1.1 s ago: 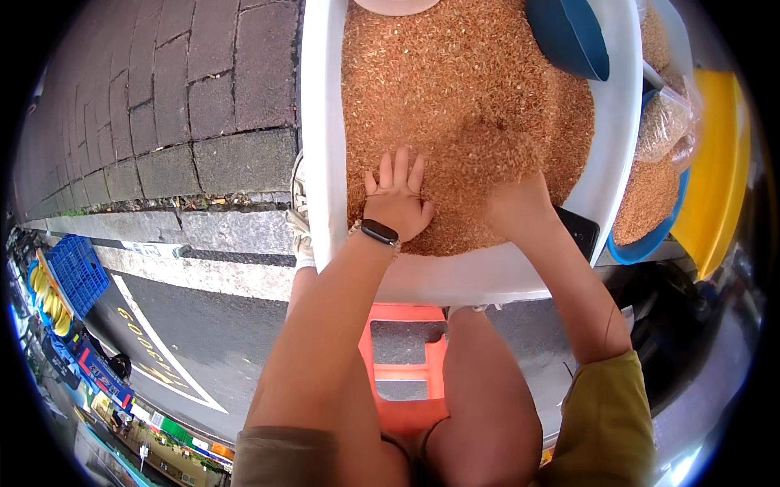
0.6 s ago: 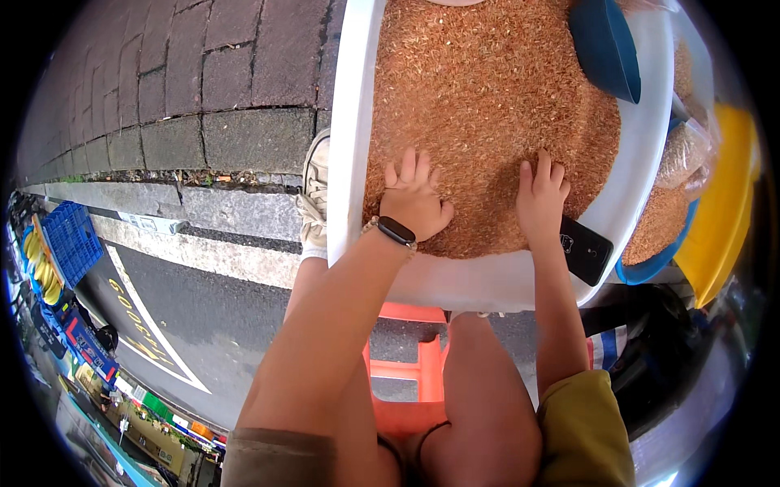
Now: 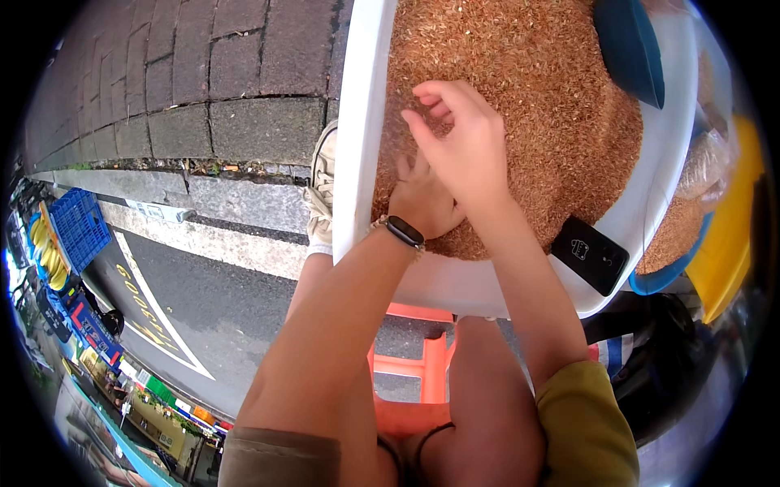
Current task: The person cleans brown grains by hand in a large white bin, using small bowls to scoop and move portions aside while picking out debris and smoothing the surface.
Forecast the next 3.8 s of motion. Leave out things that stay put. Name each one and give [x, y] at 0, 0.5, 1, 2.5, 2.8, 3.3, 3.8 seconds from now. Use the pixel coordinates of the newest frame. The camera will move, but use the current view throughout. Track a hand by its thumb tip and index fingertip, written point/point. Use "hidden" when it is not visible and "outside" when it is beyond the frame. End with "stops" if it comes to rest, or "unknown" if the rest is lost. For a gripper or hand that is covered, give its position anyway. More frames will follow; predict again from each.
left hand: [465, 197]/[455, 154] [463, 190]/[458, 159] [466, 191]/[461, 149] [457, 203]/[441, 166] [460, 200]/[448, 161] [462, 193]/[450, 164] [461, 202]/[440, 215]
right hand: [413, 113]/[422, 95] [398, 97]/[407, 87] [402, 100]/[407, 92] [512, 42]/[509, 32] [502, 101]/[497, 90] [395, 128]/[403, 106] [525, 232]/[527, 201]

